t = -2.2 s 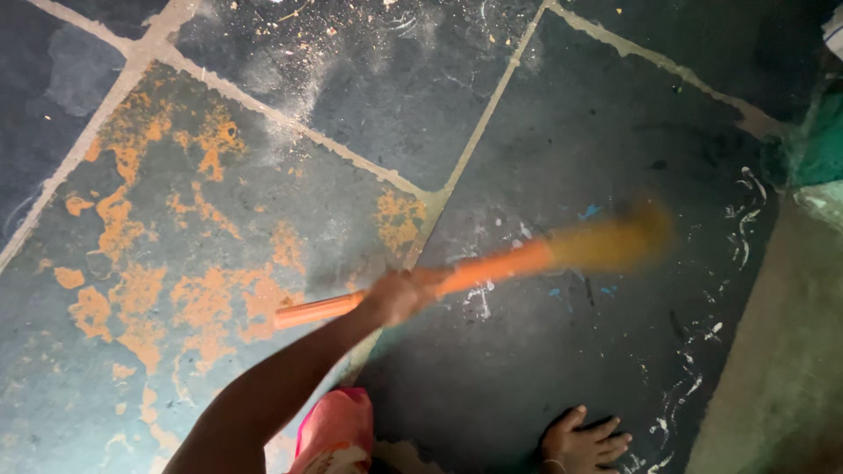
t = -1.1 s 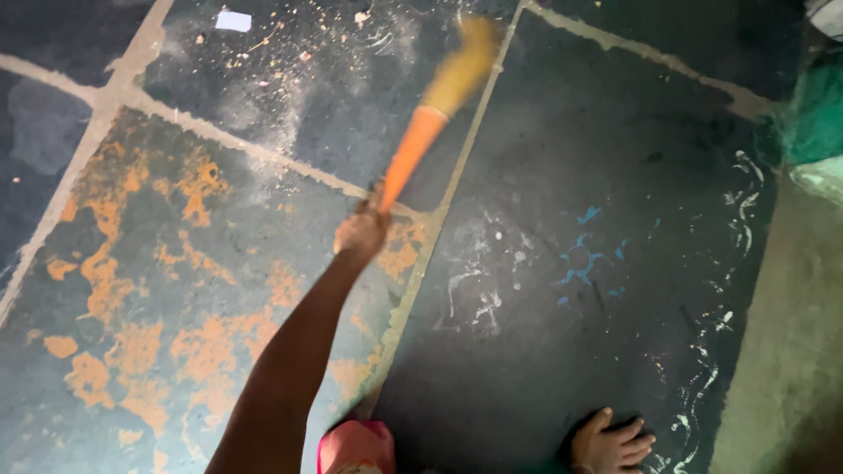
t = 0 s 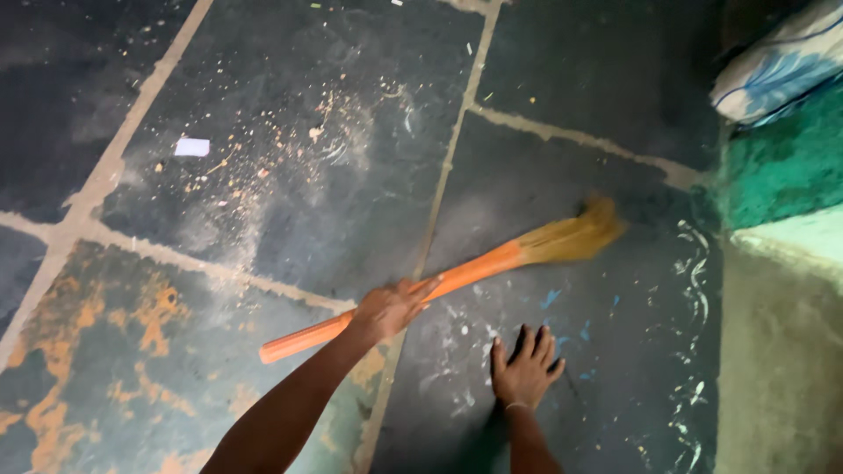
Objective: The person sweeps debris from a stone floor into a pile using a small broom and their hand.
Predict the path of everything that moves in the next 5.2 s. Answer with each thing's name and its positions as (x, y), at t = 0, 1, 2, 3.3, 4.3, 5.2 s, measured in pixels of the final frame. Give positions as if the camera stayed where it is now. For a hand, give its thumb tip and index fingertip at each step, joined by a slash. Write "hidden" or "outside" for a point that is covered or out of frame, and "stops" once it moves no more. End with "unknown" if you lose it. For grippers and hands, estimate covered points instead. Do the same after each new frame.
small broom with orange handle: (461, 275) (453, 172) (443, 126) (354, 249) (326, 141) (416, 335)
left hand: (421, 308)/(431, 279) (441, 216)/(426, 202) (442, 174)/(423, 147) (322, 300)/(322, 267) (345, 201)/(324, 191) (144, 459)/outside
right hand: (498, 343)/(529, 328) (501, 337)/(534, 322) (502, 339)/(534, 324) (390, 377)/(431, 311) (394, 242)/(399, 210) (451, 330)/(449, 303)

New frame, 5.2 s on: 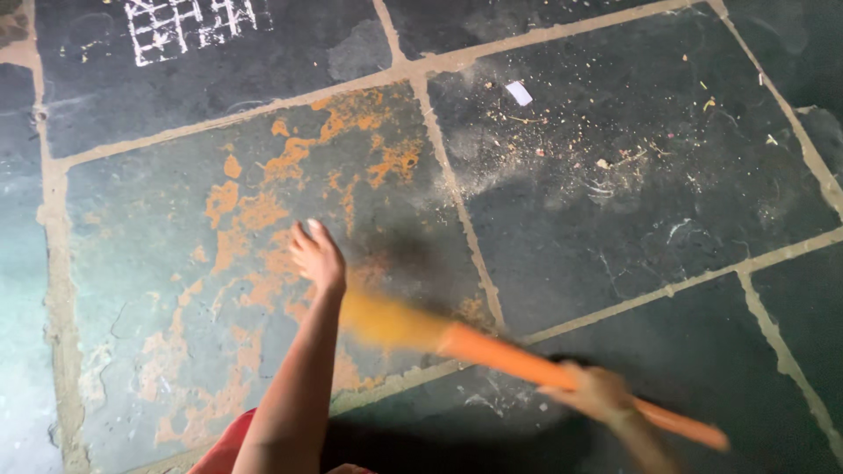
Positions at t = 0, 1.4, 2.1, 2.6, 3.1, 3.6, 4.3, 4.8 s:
small broom with orange handle: (514, 361) (466, 276) (439, 233) (585, 238) (413, 212) (471, 203) (509, 198) (558, 226)
white paper scrap: (519, 92) (519, 92) (519, 92) (618, 70) (757, 69) stops
left hand: (316, 225)/(296, 224) (419, 277)/(346, 239) stops
right hand: (545, 391)/(561, 373) (507, 334)/(519, 305) (473, 295)/(483, 259) (557, 273)/(574, 269) (440, 258)/(451, 225) (467, 253)/(483, 242) (495, 237)/(507, 235) (547, 260)/(558, 259)

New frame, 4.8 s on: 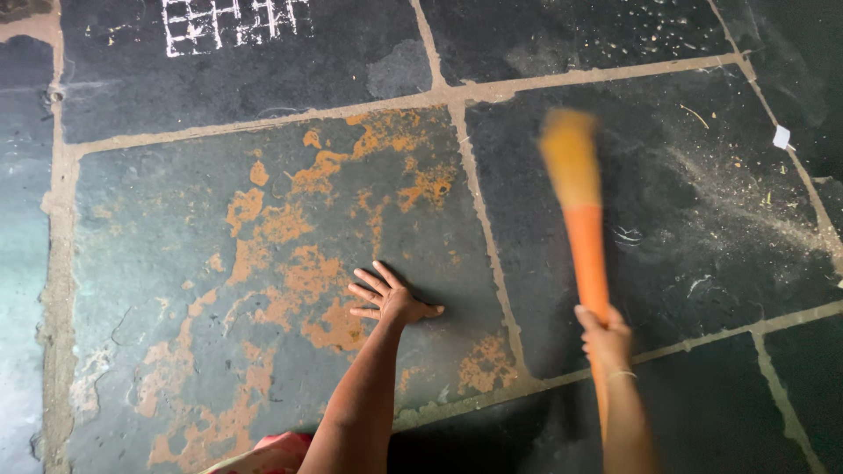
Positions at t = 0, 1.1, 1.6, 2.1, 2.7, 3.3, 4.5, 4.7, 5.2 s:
small broom with orange handle: (591, 274) (513, 307) (657, 307) (641, 372) (555, 292) (563, 235) (456, 150) (592, 168) (528, 224)
left hand: (442, 310)/(373, 265) (442, 312)/(371, 265) (444, 311)/(372, 265) (439, 283)/(373, 262) (526, 281)/(464, 231) (529, 285)/(467, 232) (524, 280)/(463, 231) (525, 280)/(464, 227) (495, 242)/(452, 179)
right hand: (578, 308)/(587, 306) (536, 361)/(560, 354) (629, 326)/(640, 346) (655, 425)/(675, 449) (586, 344)/(604, 336) (576, 280)/(593, 276) (482, 199)/(496, 178) (582, 211)/(595, 210) (547, 281)/(563, 270)

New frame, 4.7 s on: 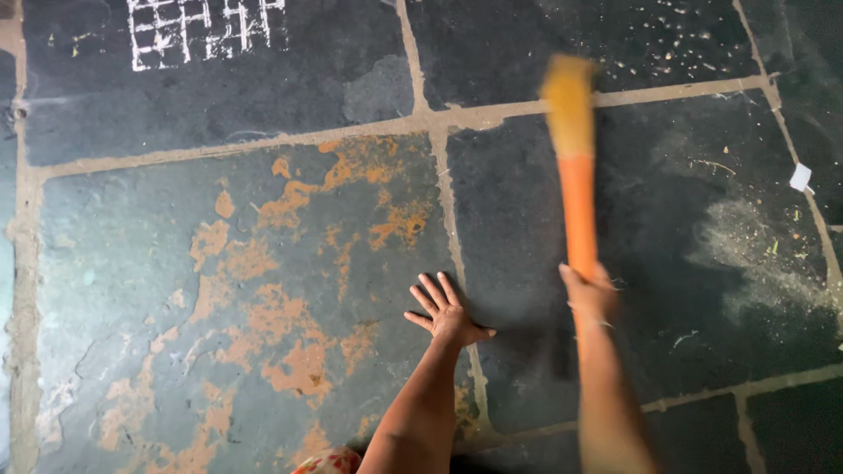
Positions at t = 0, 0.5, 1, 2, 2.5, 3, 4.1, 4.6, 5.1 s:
small broom with orange handle: (580, 220) (504, 275) (505, 251) (472, 168) (503, 139) (583, 157) (426, 81) (580, 81) (347, 97)
left hand: (495, 338)/(437, 273) (468, 292)/(427, 220) (436, 222)/(370, 174) (441, 218)/(370, 172) stops
right hand: (563, 268)/(579, 264) (517, 342)/(537, 327) (500, 322)/(525, 308) (484, 224)/(505, 208) (486, 200)/(499, 198) (545, 190)/(548, 200) (438, 144)/(451, 133) (547, 108)/(546, 126) (387, 141)/(397, 134)

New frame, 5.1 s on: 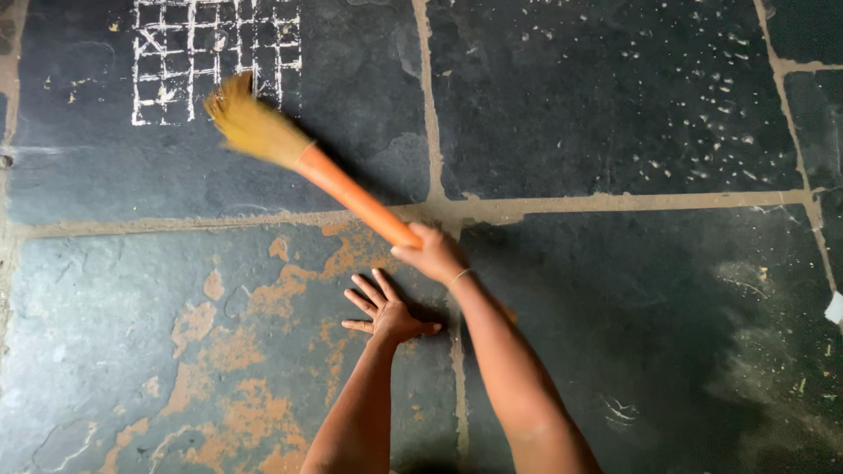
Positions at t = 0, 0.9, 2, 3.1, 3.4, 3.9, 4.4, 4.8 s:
small broom with orange handle: (356, 200) (441, 294) (674, 383) (497, 246) (396, 253) (491, 219) (470, 192) (424, 169)
right hand: (394, 252)/(406, 240) (483, 371)/(485, 370) (644, 433)/(649, 453) (490, 322)/(509, 317) (439, 311)/(455, 298) (482, 295)/(500, 298) (470, 251)/(481, 253) (421, 248)/(441, 235)

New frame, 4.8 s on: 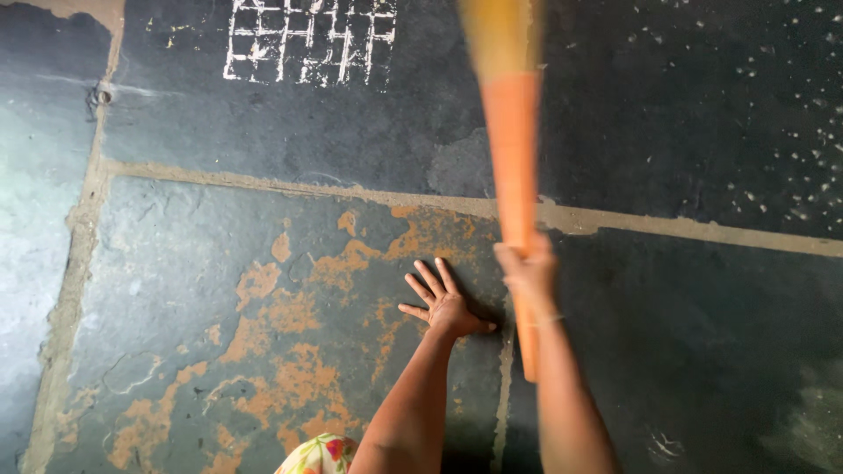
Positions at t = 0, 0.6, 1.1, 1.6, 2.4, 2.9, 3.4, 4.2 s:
small broom with orange handle: (515, 165) (652, 200) (504, 147) (800, 235) outside (775, 314) (647, 202) (644, 147)
left hand: (496, 329)/(432, 260) (497, 330)/(434, 262) (498, 329)/(433, 261) (502, 326)/(435, 261) (525, 317)/(532, 280) (592, 221)/(579, 162) (591, 220)/(593, 164) (587, 214)/(594, 161)
right hand: (498, 245)/(518, 235) (610, 245)/(618, 252) (527, 221)/(542, 202) (742, 258)/(737, 272) (787, 395)/(790, 405) (764, 389)/(762, 398) (671, 270)/(688, 253) (656, 212)/(668, 194)

